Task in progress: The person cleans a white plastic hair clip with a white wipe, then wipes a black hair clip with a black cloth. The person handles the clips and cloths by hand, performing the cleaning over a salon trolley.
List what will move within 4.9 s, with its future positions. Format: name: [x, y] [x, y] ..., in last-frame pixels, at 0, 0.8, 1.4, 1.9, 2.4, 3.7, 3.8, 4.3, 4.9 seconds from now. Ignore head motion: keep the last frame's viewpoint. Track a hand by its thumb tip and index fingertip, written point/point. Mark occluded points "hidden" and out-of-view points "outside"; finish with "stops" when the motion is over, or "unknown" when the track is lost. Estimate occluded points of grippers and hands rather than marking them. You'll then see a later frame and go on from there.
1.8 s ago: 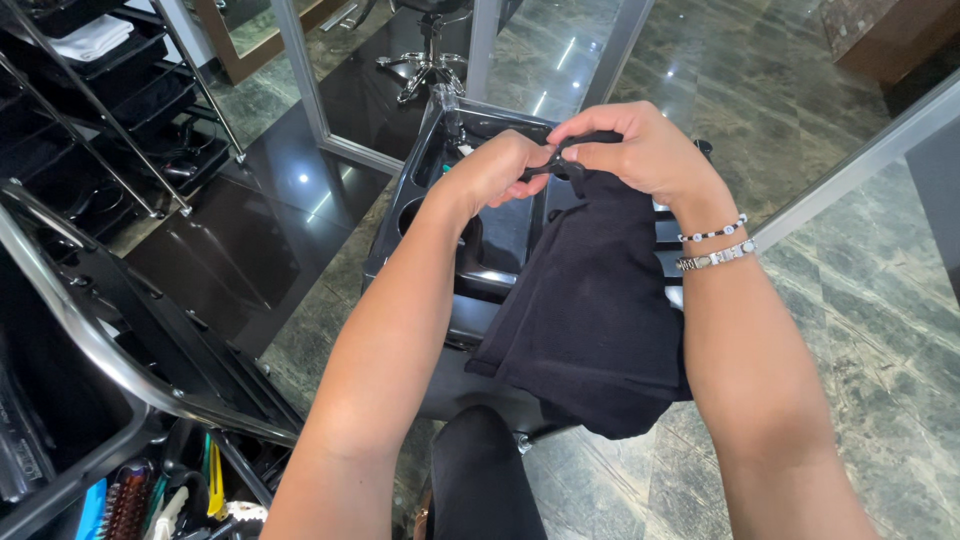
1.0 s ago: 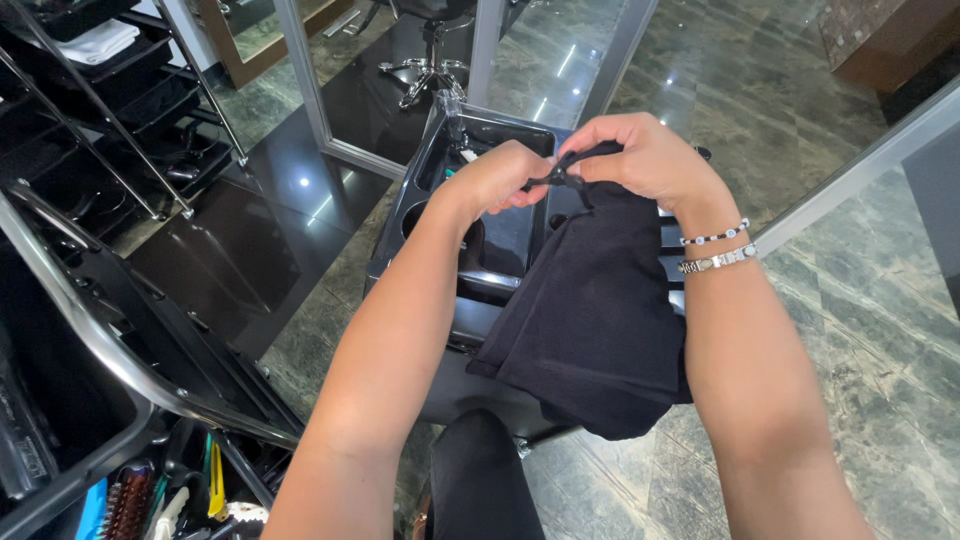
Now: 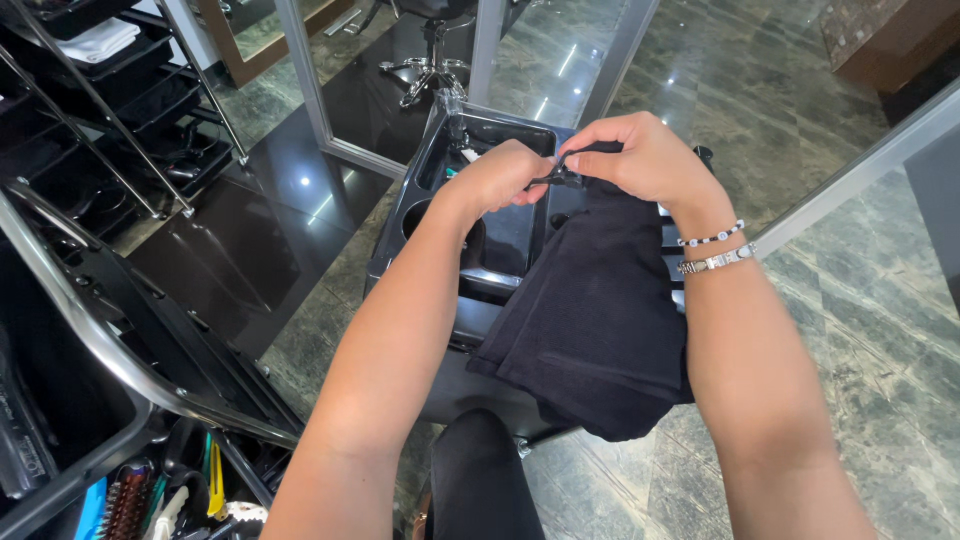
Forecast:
black hair clip: [558, 174] [560, 167] [560, 163] [560, 161] [565, 153] [555, 146] [557, 145] [558, 144] [558, 170]
left hand: [554, 166]/[534, 204] [557, 157]/[537, 197] [555, 155]/[538, 197] [556, 144]/[540, 193] [552, 145]/[546, 186] [545, 155]/[529, 165] [549, 157]/[532, 159] [549, 158]/[536, 156] [542, 178]/[535, 178]
right hand: [577, 162]/[565, 148] [572, 153]/[563, 139] [571, 156]/[560, 145] [569, 138]/[557, 130] [579, 150]/[568, 138] [598, 112]/[593, 109] [585, 119]/[580, 112] [574, 119]/[586, 102] [578, 148]/[577, 140]

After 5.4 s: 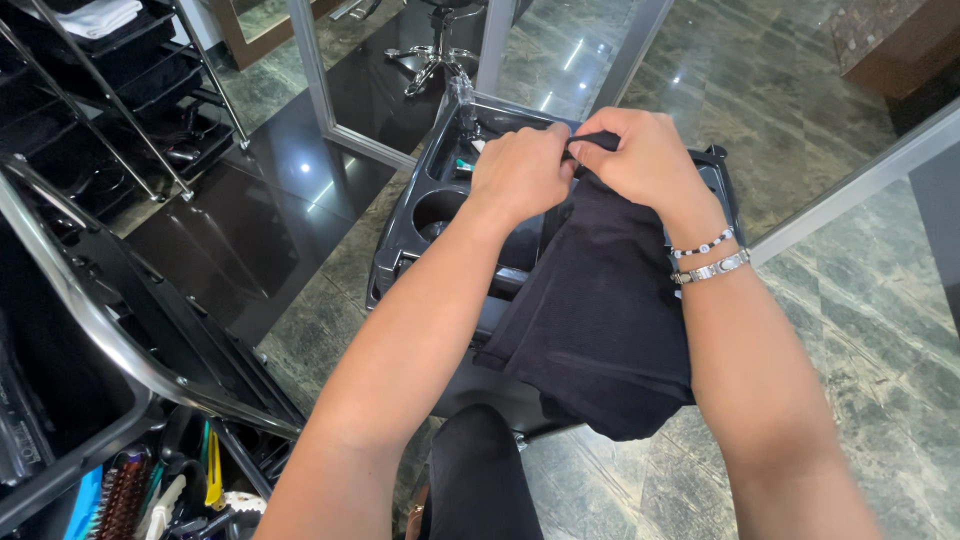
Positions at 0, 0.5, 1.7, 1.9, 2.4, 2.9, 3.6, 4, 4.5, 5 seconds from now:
right hand: [583, 146]/[575, 135] [579, 130]/[577, 126] [577, 129]/[575, 118] [595, 112]/[597, 102] [574, 139]/[577, 107] [575, 128]/[590, 129] [576, 130]/[590, 132] [575, 118]/[580, 106] [576, 124]/[608, 151] [566, 130]/[608, 145]

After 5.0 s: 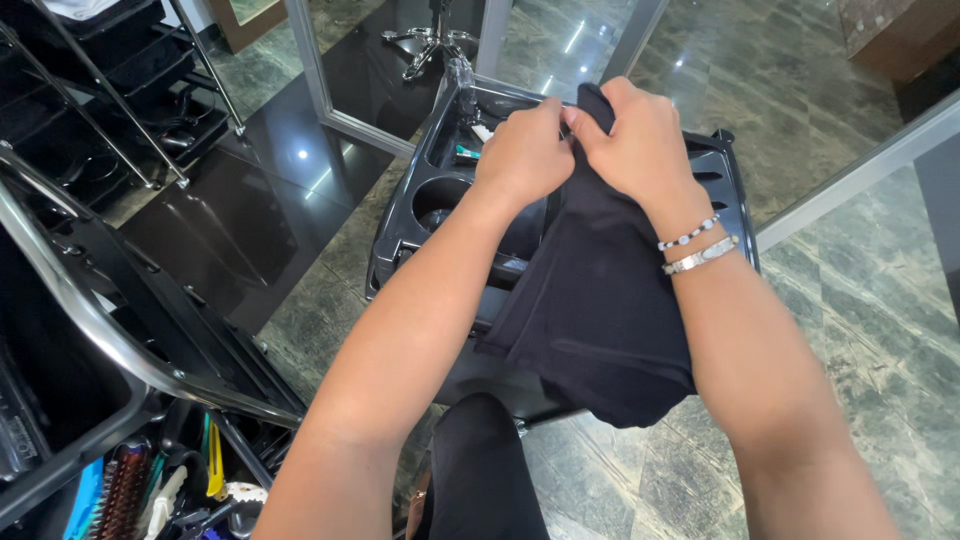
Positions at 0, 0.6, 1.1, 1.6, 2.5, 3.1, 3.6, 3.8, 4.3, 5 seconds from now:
black hair clip: [567, 127] [573, 118] [578, 110] [558, 130] [571, 102] [568, 145] [562, 141] [563, 141] [570, 144] [570, 143]
left hand: [560, 141]/[558, 136] [553, 142]/[553, 136] [580, 124]/[559, 117] [564, 87]/[556, 136] [568, 95]/[564, 125] [571, 116]/[564, 145] [566, 122]/[558, 158] [565, 121]/[559, 158] [574, 125]/[564, 160] [575, 130]/[560, 161]
right hand: [570, 113]/[615, 129] [576, 97]/[583, 105] [606, 77]/[620, 78] [585, 96]/[594, 61] [605, 82]/[618, 107] [606, 76]/[633, 77] [576, 107]/[601, 109] [577, 106]/[603, 109] [596, 89]/[623, 101] [589, 93]/[611, 107]

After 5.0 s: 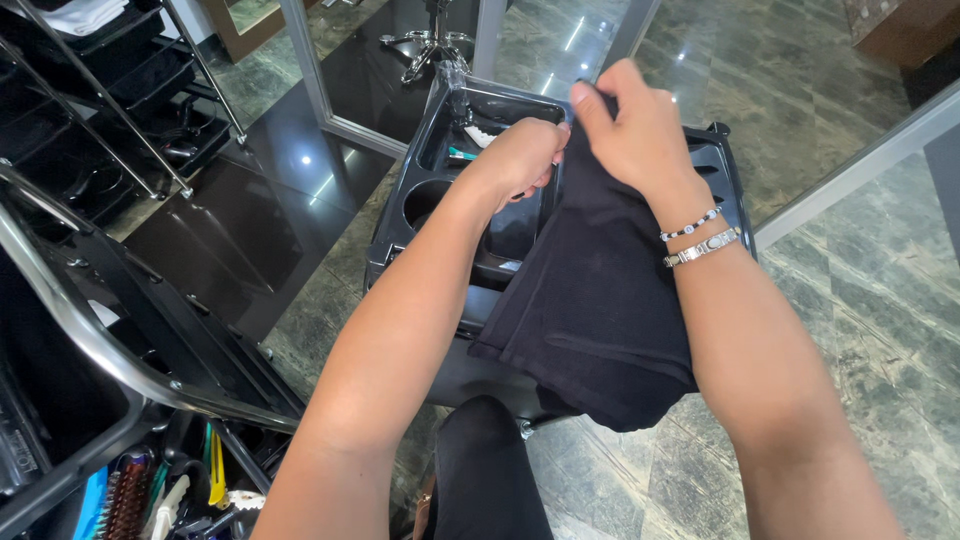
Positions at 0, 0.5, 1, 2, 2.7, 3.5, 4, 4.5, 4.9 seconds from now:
black hair clip: [561, 141] hidden hidden hidden [600, 106] [556, 151] [561, 154] [582, 117] [602, 83]
left hand: [566, 127]/[551, 159] [564, 127]/[549, 165] [564, 123]/[549, 161] [572, 123]/[563, 140] [593, 115]/[572, 128] [580, 117]/[575, 152] [580, 113]/[574, 153] [580, 108]/[563, 134] [593, 105]/[571, 117]
right hand: [579, 89]/[602, 103] [568, 102]/[594, 134] [569, 104]/[589, 130] [581, 81]/[617, 119] [647, 29]/[668, 91] [572, 92]/[619, 115] [579, 75]/[626, 119] [587, 66]/[631, 111] [632, 43]/[630, 81]

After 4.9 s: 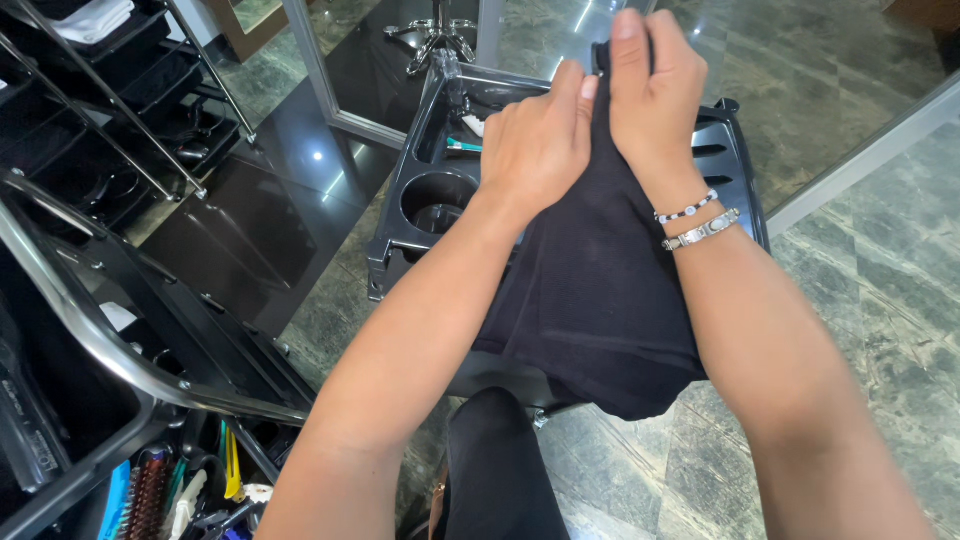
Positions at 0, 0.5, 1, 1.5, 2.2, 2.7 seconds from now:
right hand: [629, 18]/[630, 59] [644, 5]/[660, 70] outside/[663, 66] [613, 23]/[646, 78] outside/[700, 68] [658, 3]/[653, 59]

